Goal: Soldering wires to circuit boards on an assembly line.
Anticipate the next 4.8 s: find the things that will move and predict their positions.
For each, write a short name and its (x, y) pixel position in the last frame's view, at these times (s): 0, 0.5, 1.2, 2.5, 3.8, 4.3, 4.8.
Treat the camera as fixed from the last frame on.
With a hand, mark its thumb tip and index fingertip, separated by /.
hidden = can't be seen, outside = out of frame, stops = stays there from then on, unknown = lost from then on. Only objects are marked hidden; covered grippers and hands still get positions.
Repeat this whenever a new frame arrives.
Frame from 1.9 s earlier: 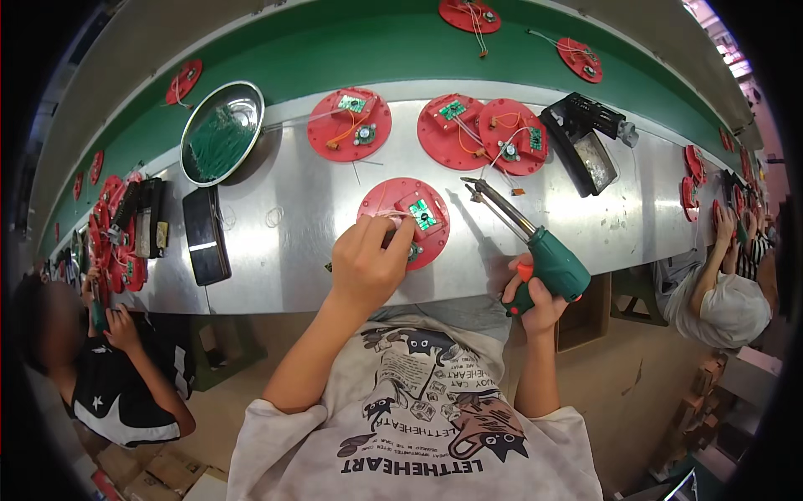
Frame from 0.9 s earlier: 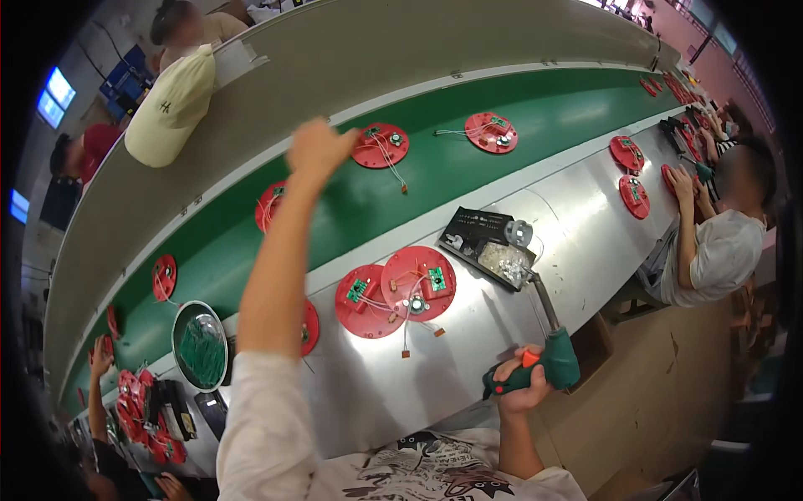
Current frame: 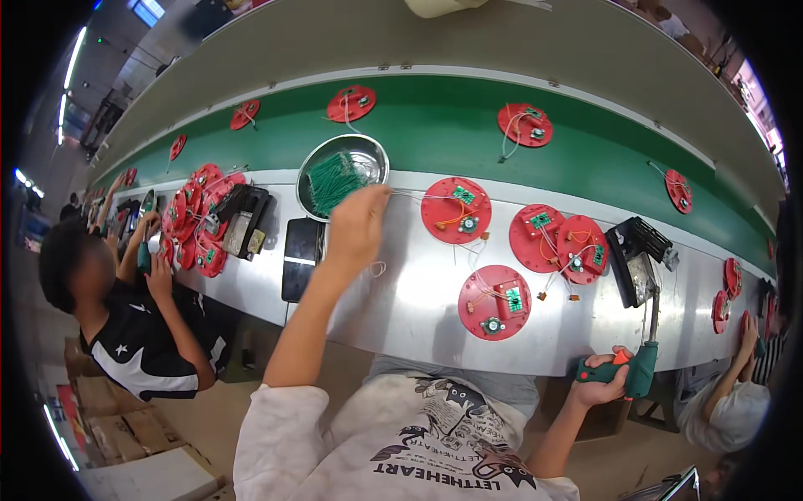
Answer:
green soldering gun: (641, 367) (643, 368) (643, 369) (644, 368) (571, 379) (577, 378) (571, 382)
left hand: (383, 198)/(389, 187) (365, 171)/(363, 168) (368, 163)/(359, 154) (341, 199)/(340, 194) (495, 305)/(497, 299) (494, 307)/(498, 301) (492, 314)/(501, 299)
right hand: (629, 367)/(625, 349) (631, 367)/(626, 350) (631, 367)/(622, 351) (627, 372)/(622, 354) (545, 391)/(551, 381) (551, 387)/(557, 367) (545, 392)/(550, 380)

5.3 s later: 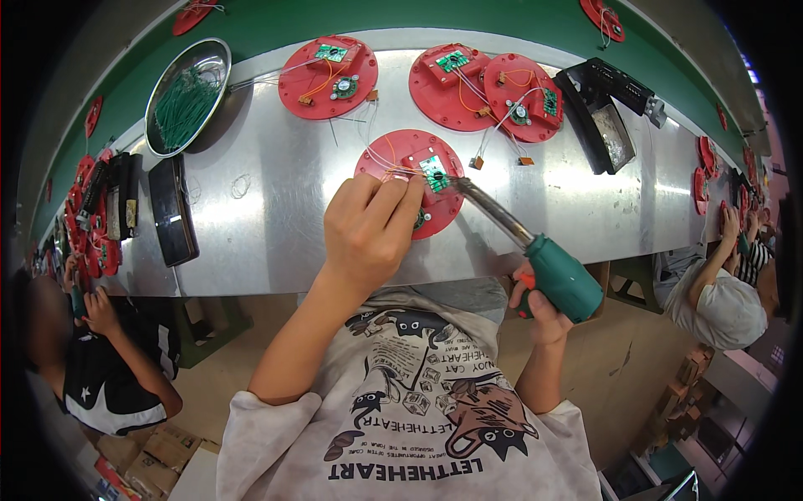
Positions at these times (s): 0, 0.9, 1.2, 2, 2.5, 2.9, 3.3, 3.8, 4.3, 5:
green soldering gun: (560, 274) (611, 252) (601, 260) (621, 248) (625, 245) (596, 262) (534, 287) (531, 283) (552, 283) (543, 287)
red disc with circuit board: (410, 183) (423, 92) (567, 7) stops
red disc with circuit board: outside outside outside (399, 192) stops
left hand: (410, 207)/(416, 179) (443, 100)/(430, 58) outside (247, 116)/(244, 100) (205, 97)/(203, 97) (249, 142)/(256, 135) (392, 207)/(389, 201) (395, 201)/(391, 197) (395, 200)/(392, 196) (396, 203)/(397, 191)
right hand: (526, 295)/(525, 263) (586, 257)/(582, 230) (583, 266)/(576, 244) (602, 250)/(593, 232) (606, 247)/(596, 231) (569, 274)/(566, 241) (500, 307)/(513, 263) (500, 301)/(504, 285) (514, 299)/(516, 267) (508, 300)/(509, 275)

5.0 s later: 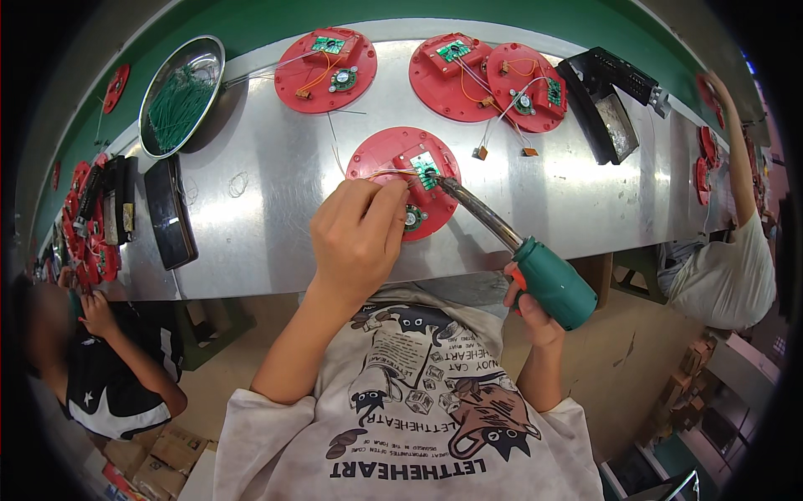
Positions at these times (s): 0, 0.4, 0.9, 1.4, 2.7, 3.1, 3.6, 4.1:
green soldering gun: (551, 279) (543, 279) (570, 273) (586, 239) (619, 249) (615, 269) (618, 258) (634, 247)
red disc with circuit board: (404, 183) (404, 183) (404, 183) (404, 183) outside outside stops
red disc with circuit board: outside outside outside outside outside outside (428, 49) (342, 190)
left hand: (399, 197)/(401, 185) (400, 200)/(405, 185) (396, 198)/(405, 183) (399, 195)/(399, 181) outside outside (472, 118)/(484, 106) (200, 135)/(196, 138)
right hand: (515, 293)/(516, 267) (508, 298)/(512, 275) (532, 295)/(533, 250) (560, 257)/(557, 223) (603, 253)/(589, 227) (599, 271)/(585, 245) (603, 259)/(592, 234) (618, 246)/(603, 224)

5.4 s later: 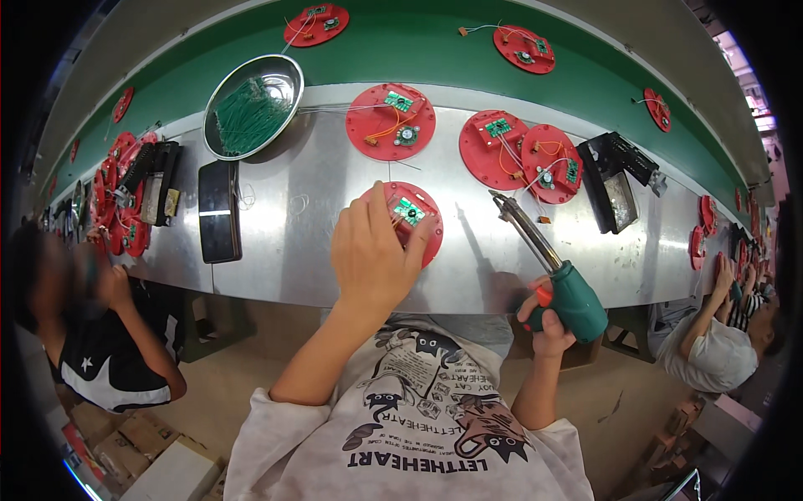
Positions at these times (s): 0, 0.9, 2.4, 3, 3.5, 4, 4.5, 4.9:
green soldering gun: (576, 298) (521, 310) (534, 304) (527, 309) (524, 311) (549, 310) (564, 305) (601, 301)
red disc with circuit board: (401, 225) (409, 221) (409, 221) (409, 221) (409, 221) (409, 221) (419, 216) (362, 29)
left hand: (416, 224)/(394, 198) (410, 233)/(410, 224) (401, 230)/(404, 218) (393, 241)/(395, 232) (412, 234)/(412, 223) (413, 234)/(411, 225) (422, 230)/(415, 204) (423, 25)/(405, 2)
right hand: (546, 314)/(544, 278) (490, 326)/(497, 311) (503, 314)/(510, 292) (497, 321)/(505, 299) (492, 325)/(500, 295) (510, 323)/(514, 294) (538, 318)/(537, 284) (587, 305)/(578, 281)

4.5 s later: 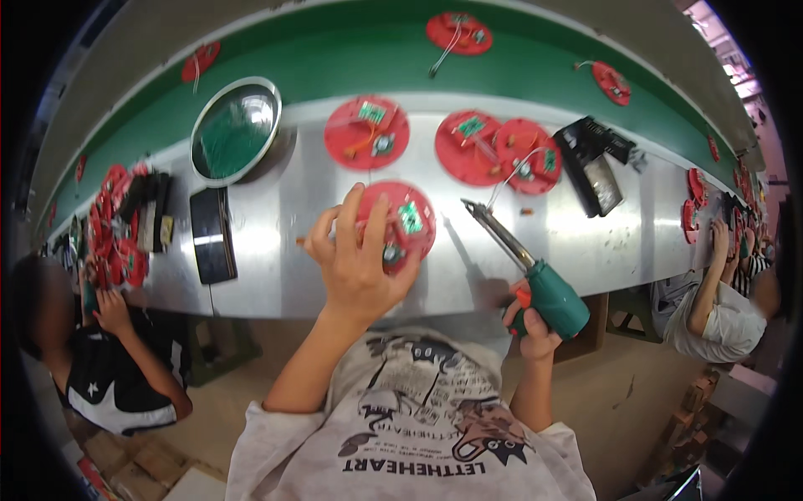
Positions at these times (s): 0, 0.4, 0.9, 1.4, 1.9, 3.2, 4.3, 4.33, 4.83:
green soldering gun: (553, 297) (593, 288) (576, 278) (605, 278) (606, 278) (527, 322) (525, 322) (529, 323) (529, 328)
red disc with circuit board: (395, 225) (326, 51) (383, 42) stops
red disc with circuit board: (459, 34) (459, 34) (439, 53) (411, 245) stops
left hand: (402, 239)/(391, 214) (386, 38)/(368, 18) (420, 48)/(428, 41) (288, 161)/(290, 153) (252, 138)/(251, 133) (383, 248)/(391, 241) (404, 256)/(404, 251) stops
right hand: (528, 312)/(524, 279) (578, 294)/(568, 272) (561, 281)/(559, 261) (588, 280)/(578, 262) (589, 279)/(580, 263) (497, 335)/(505, 312) (498, 338)/(502, 310) stops

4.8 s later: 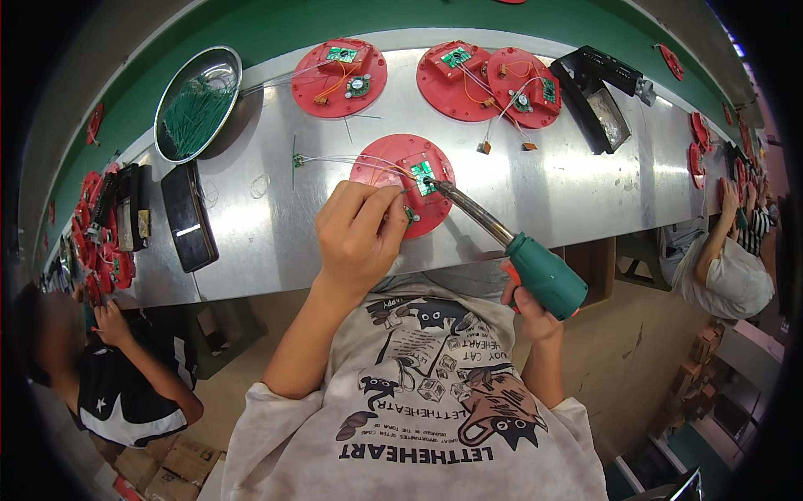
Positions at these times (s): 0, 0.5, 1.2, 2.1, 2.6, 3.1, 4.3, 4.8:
green soldering gun: (543, 273) (541, 275) (546, 270) (612, 230) (603, 233) (613, 221) (616, 216) (523, 244)
red disc with circuit board: (403, 185) (403, 185) (403, 185) (426, 105) outside stops
red disc with circuit board: (171, 20) (171, 20) (171, 20) (171, 20) outside (425, 121) (381, 166) (381, 166)
left hand: (398, 199)/(397, 192) (376, 205)/(376, 196) (402, 204)/(401, 195) (406, 131)/(407, 79) outside (418, 104)/(461, 66) (217, 74)/(221, 72) (376, 173)/(373, 164)
right hand: (515, 291)/(517, 252) (509, 289)/(512, 265) (513, 290)/(513, 260) (594, 238)/(579, 212) (586, 235)/(578, 216) (590, 218)/(582, 201) (602, 220)/(589, 203) (497, 265)/(498, 236)

